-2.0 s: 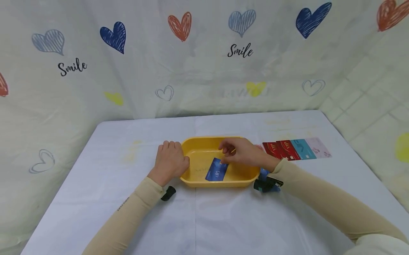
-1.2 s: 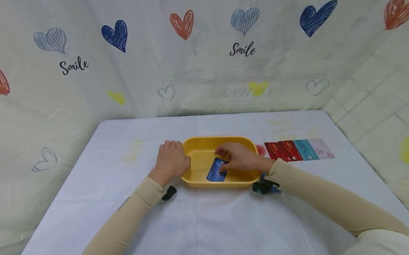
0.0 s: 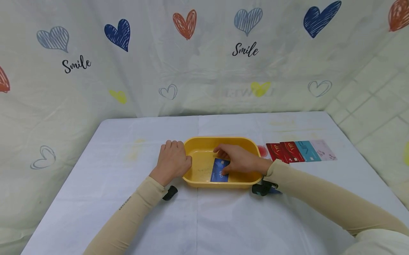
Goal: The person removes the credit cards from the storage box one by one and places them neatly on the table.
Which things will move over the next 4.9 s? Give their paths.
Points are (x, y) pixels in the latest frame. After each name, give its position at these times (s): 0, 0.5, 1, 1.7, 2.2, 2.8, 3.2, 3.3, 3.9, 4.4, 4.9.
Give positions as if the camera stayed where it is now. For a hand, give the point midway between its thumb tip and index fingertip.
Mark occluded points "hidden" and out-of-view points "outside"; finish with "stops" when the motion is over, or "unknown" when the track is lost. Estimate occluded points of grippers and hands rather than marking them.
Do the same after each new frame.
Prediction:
blue VIP card: (220, 171) (221, 171) (221, 171) (220, 171) (219, 171) (217, 170) (216, 170) (216, 170) (216, 168) (221, 166) (229, 164)
right hand: (223, 164) (222, 164) (223, 167) (222, 166) (221, 166) (222, 162) (223, 159) (223, 159) (224, 157) (229, 155) (236, 153)

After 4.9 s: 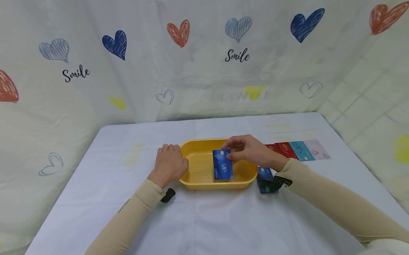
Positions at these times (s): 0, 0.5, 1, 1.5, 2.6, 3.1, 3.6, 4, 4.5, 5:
blue VIP card: (223, 165) (232, 163) (243, 162) (256, 163) (279, 167) (285, 173) (286, 177) stops
right hand: (230, 154) (240, 152) (251, 151) (263, 151) (288, 157) (294, 161) (293, 166) (291, 166) stops

